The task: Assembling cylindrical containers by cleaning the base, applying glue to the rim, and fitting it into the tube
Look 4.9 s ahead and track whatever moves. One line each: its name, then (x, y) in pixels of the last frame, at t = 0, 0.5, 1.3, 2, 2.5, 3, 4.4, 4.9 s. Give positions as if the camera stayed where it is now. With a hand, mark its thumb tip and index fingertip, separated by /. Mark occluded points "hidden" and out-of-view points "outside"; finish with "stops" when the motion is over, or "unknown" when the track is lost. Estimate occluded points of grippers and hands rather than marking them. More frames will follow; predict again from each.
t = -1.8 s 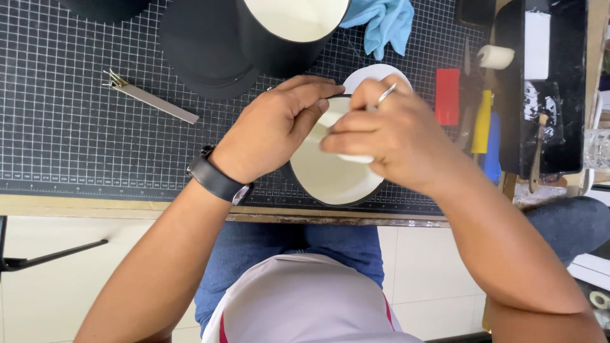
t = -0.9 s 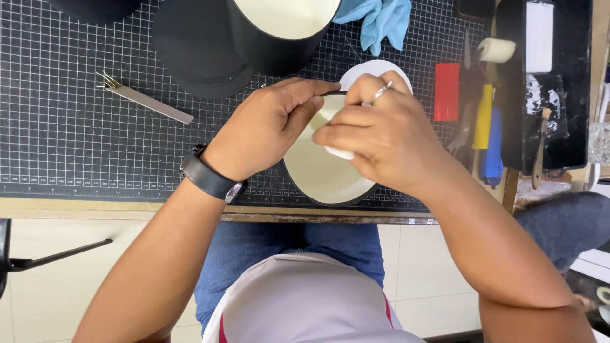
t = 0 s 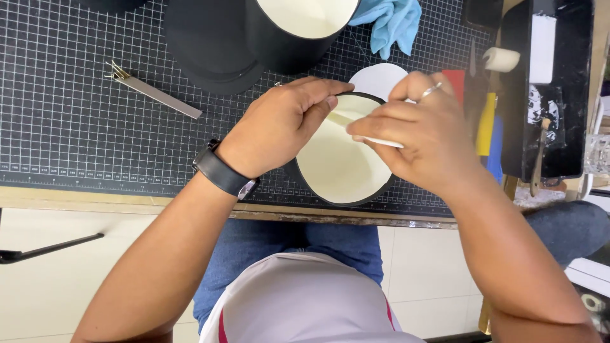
white bone folder: (363, 134) (366, 131) (367, 127) (383, 166) (381, 155) (379, 127) (344, 166) (361, 170)
left hand: (331, 101)/(350, 88) (330, 101)/(349, 88) (330, 101)/(349, 88) (329, 100)/(348, 85) (326, 101)/(348, 84) (325, 101)/(347, 82) (357, 96)/(375, 94) (364, 93)/(376, 89)
right hand: (365, 127)/(351, 133) (367, 125)/(356, 133) (365, 126)/(355, 130) (383, 163)/(373, 163) (382, 153)/(371, 156) (377, 126)/(369, 131) (352, 149)/(334, 160) (372, 154)/(343, 165)

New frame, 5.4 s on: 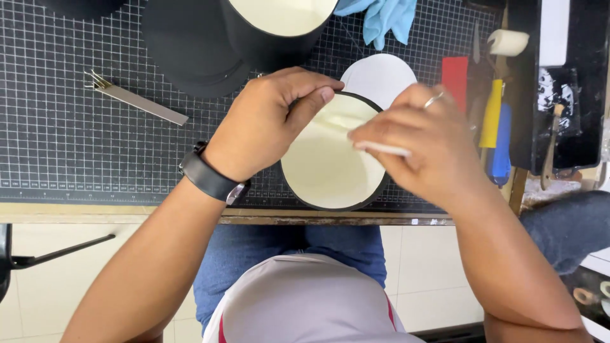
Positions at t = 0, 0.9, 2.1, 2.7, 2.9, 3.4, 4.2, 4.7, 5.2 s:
white bone folder: (363, 142) (374, 171) (383, 153) (381, 166) (381, 134) (376, 157) (341, 142) (371, 147) (385, 128)
left hand: (329, 90)/(341, 87) (324, 90)/(337, 89) (322, 89)/(336, 87) (322, 88)/(336, 86) (323, 90)/(336, 87) (323, 89)/(337, 85) (324, 90)/(338, 91) (326, 91)/(338, 90) (285, 130)/(276, 91)
right hand: (363, 149)/(349, 146) (376, 166)/(365, 169) (376, 159)/(367, 157) (374, 160)/(368, 166) (377, 144)/(366, 148) (375, 157)/(366, 159) (337, 129)/(328, 134) (369, 146)/(362, 150) (378, 132)/(375, 127)

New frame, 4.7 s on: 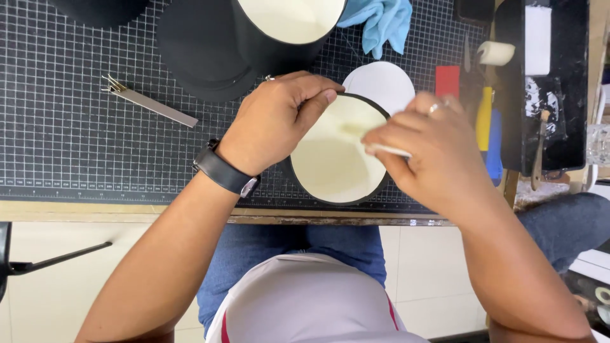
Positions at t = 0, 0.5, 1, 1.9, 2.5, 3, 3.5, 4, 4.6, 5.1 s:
black tube with cream lining: (337, 150) (341, 149) (337, 187) (337, 164) (342, 167) (342, 168) (340, 144) (343, 138) (350, 142) (350, 143)
white bone folder: (373, 145) (385, 127) (407, 225) (348, 237) (350, 236) (364, 232) (363, 217) (376, 196) (372, 210) (393, 194)
left hand: (331, 93)/(342, 93) (295, 127)/(285, 94) (272, 213)/(286, 125) (303, 204)/(283, 116) (307, 221)/(282, 121) (313, 235)/(278, 126) (321, 215)/(281, 103) (320, 207)/(283, 97) (337, 212)/(297, 101) (342, 213)/(295, 103)
right hand: (370, 144)/(364, 148) (379, 131)/(376, 126) (382, 194)/(375, 196) (350, 229)/(333, 227) (352, 235)/(337, 236) (366, 231)/(349, 228) (364, 208)/(346, 201) (375, 193)/(358, 190) (370, 200)/(356, 195) (383, 187)/(378, 187)

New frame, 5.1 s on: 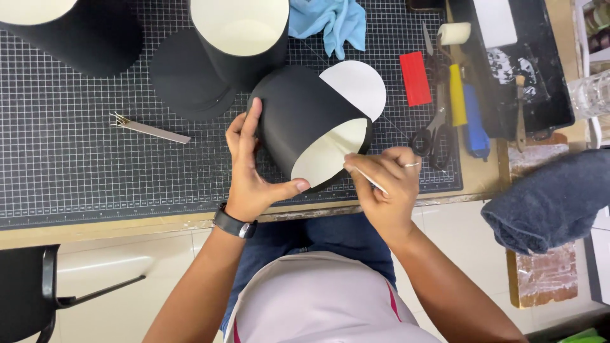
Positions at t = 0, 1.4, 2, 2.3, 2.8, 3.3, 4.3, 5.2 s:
black tube with cream lining: (309, 128) (317, 125) (320, 125) (322, 126) (327, 122) (330, 121) (331, 116) (334, 114)
white bone folder: (357, 168) (353, 172) (363, 163) (371, 160) (358, 172) (357, 176) (372, 158) (381, 146)
left hand: (312, 190)/(256, 102) (317, 185)/(271, 91) (317, 187)/(275, 91) (320, 186)/(279, 89) (327, 184)/(289, 86) (329, 183)/(290, 84) (332, 171)/(292, 76) (331, 155)/(303, 67)
right hand: (348, 164)/(340, 162) (352, 167)/(340, 168) (359, 161)/(347, 160) (368, 153)/(354, 151) (361, 165)/(350, 163) (359, 166)/(348, 165) (371, 151)/(360, 150) (385, 140)/(369, 140)

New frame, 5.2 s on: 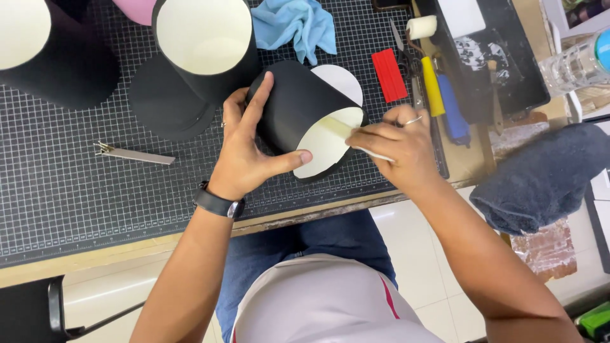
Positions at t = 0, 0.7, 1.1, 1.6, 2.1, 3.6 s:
white bone folder: (356, 144) (354, 143) (357, 141) (339, 164) (352, 143) (357, 130)
left hand: (308, 158)/(270, 77) (307, 152)/(270, 75) (308, 151)/(271, 73) (309, 150)/(272, 72) (308, 150)/(272, 72) (306, 136)/(273, 62)
right hand: (359, 138)/(344, 140) (358, 140)/(344, 141) (360, 136)/(349, 136) (342, 157)/(332, 157) (354, 139)/(344, 140) (361, 122)/(347, 123)

